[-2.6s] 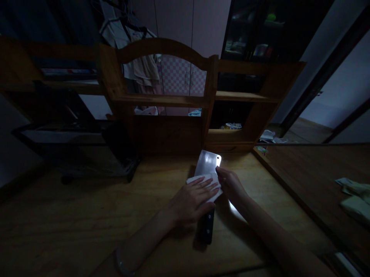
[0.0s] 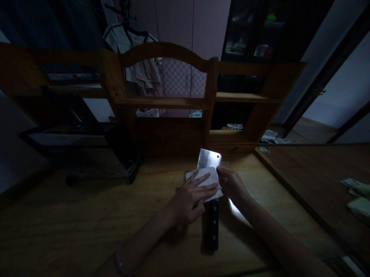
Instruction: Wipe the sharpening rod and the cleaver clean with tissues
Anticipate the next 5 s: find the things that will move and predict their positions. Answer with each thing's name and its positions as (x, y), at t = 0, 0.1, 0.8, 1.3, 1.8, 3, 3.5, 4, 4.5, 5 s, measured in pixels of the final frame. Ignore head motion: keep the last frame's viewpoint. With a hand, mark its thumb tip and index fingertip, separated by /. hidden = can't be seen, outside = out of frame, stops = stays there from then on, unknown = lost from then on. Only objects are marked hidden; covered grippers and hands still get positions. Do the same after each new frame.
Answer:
steel cleaver with black handle: (209, 163) (209, 163) (212, 187) (209, 186) (211, 178) (216, 169) (216, 168) (222, 165) (217, 164) (218, 160)
white tissue: (206, 183) (206, 183) (202, 174) (195, 177) (187, 174) (205, 195) (207, 177) (196, 173) (195, 174) (199, 175)
left hand: (203, 203)/(222, 191) (205, 201)/(222, 191) (205, 184)/(203, 164) (199, 177)/(197, 165) (189, 171)/(191, 168) (201, 180)/(204, 197) (202, 186)/(210, 173) (194, 179)/(200, 167) (200, 186)/(210, 170) (200, 186)/(213, 172)
right hand: (217, 169)/(216, 170) (217, 169)/(215, 170) (217, 168)/(213, 169) (217, 168)/(214, 169) (222, 166)/(220, 166) (218, 165)/(216, 165) (219, 165)/(217, 164) (226, 162)/(227, 161) (221, 163)/(217, 162) (222, 160)/(216, 159)

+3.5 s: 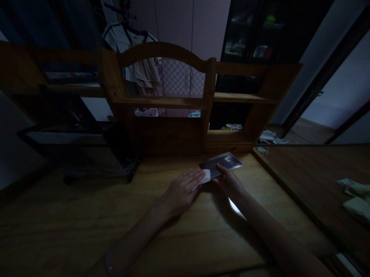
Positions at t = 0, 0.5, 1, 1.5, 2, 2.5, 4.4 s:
steel cleaver with black handle: (214, 168) (220, 165) (215, 164) (216, 159) (215, 160) (215, 161) (213, 163)
white tissue: (204, 176) (194, 172) (193, 173) (197, 174) (190, 170) (193, 171) (200, 176)
left hand: (200, 185)/(207, 173) (191, 179)/(197, 166) (198, 185)/(207, 170) (197, 185)/(210, 171) (199, 182)/(203, 165) (198, 183)/(206, 167) (202, 187)/(209, 170)
right hand: (216, 165)/(215, 164) (224, 162)/(224, 160) (218, 163)/(214, 162) (220, 160)/(214, 159) (220, 161)/(217, 157) (221, 161)/(217, 159) (218, 164)/(214, 161)

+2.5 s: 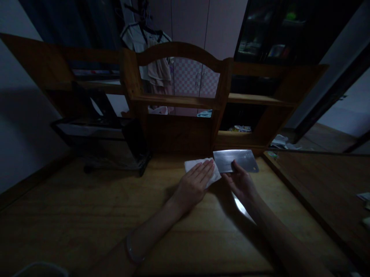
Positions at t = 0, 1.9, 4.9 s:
white tissue: (203, 170) (211, 175) (200, 173)
left hand: (208, 182)/(216, 167) (212, 186)/(219, 170) (193, 167)/(199, 170)

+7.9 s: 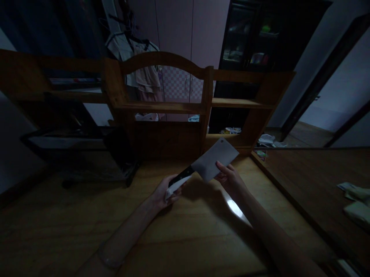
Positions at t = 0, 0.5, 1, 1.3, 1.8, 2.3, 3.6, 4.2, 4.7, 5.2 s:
white tissue: (176, 188) (155, 159) (194, 176) (189, 172) (184, 166) (188, 171) (178, 167) (186, 172) (182, 171) (182, 169)
left hand: (181, 176)/(185, 184) (156, 160)/(156, 155) (183, 187)/(201, 173) (181, 184)/(196, 169) (181, 178)/(186, 161) (185, 183)/(194, 167) (172, 170)/(176, 170) (182, 171)/(187, 172) (176, 169)/(182, 167) (175, 171)/(181, 168)
right hand: (219, 164)/(218, 162) (215, 168)/(217, 168) (218, 166)/(220, 166) (221, 165)/(223, 165) (221, 166)/(225, 167) (217, 168)/(218, 166) unknown

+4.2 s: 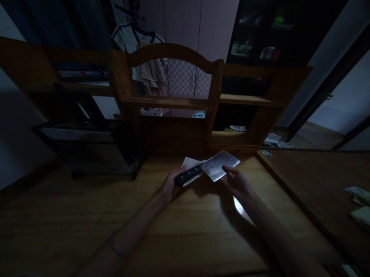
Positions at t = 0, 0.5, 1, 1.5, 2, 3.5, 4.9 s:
steel cleaver with black handle: (214, 167) (217, 166) (216, 166) (216, 166) (220, 164) (216, 164) (222, 162)
left hand: (187, 167)/(192, 168) (181, 165)/(187, 163) (180, 167)/(185, 164) (185, 168)/(191, 167) (181, 164)/(186, 164) (198, 180)/(204, 165) (194, 177)/(200, 164)

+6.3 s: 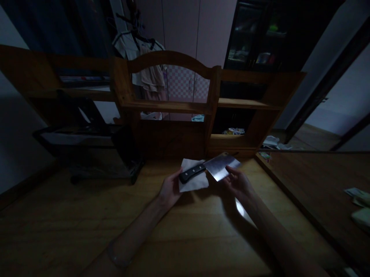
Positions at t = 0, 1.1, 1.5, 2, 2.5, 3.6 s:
white tissue: (193, 176) (193, 176) (194, 176) (189, 174) (194, 177) (189, 161)
left hand: (184, 169)/(191, 168) (188, 171)/(193, 174) (188, 171)/(193, 176) (183, 168)/(187, 171) (191, 173)/(197, 180) (190, 176)/(194, 163)

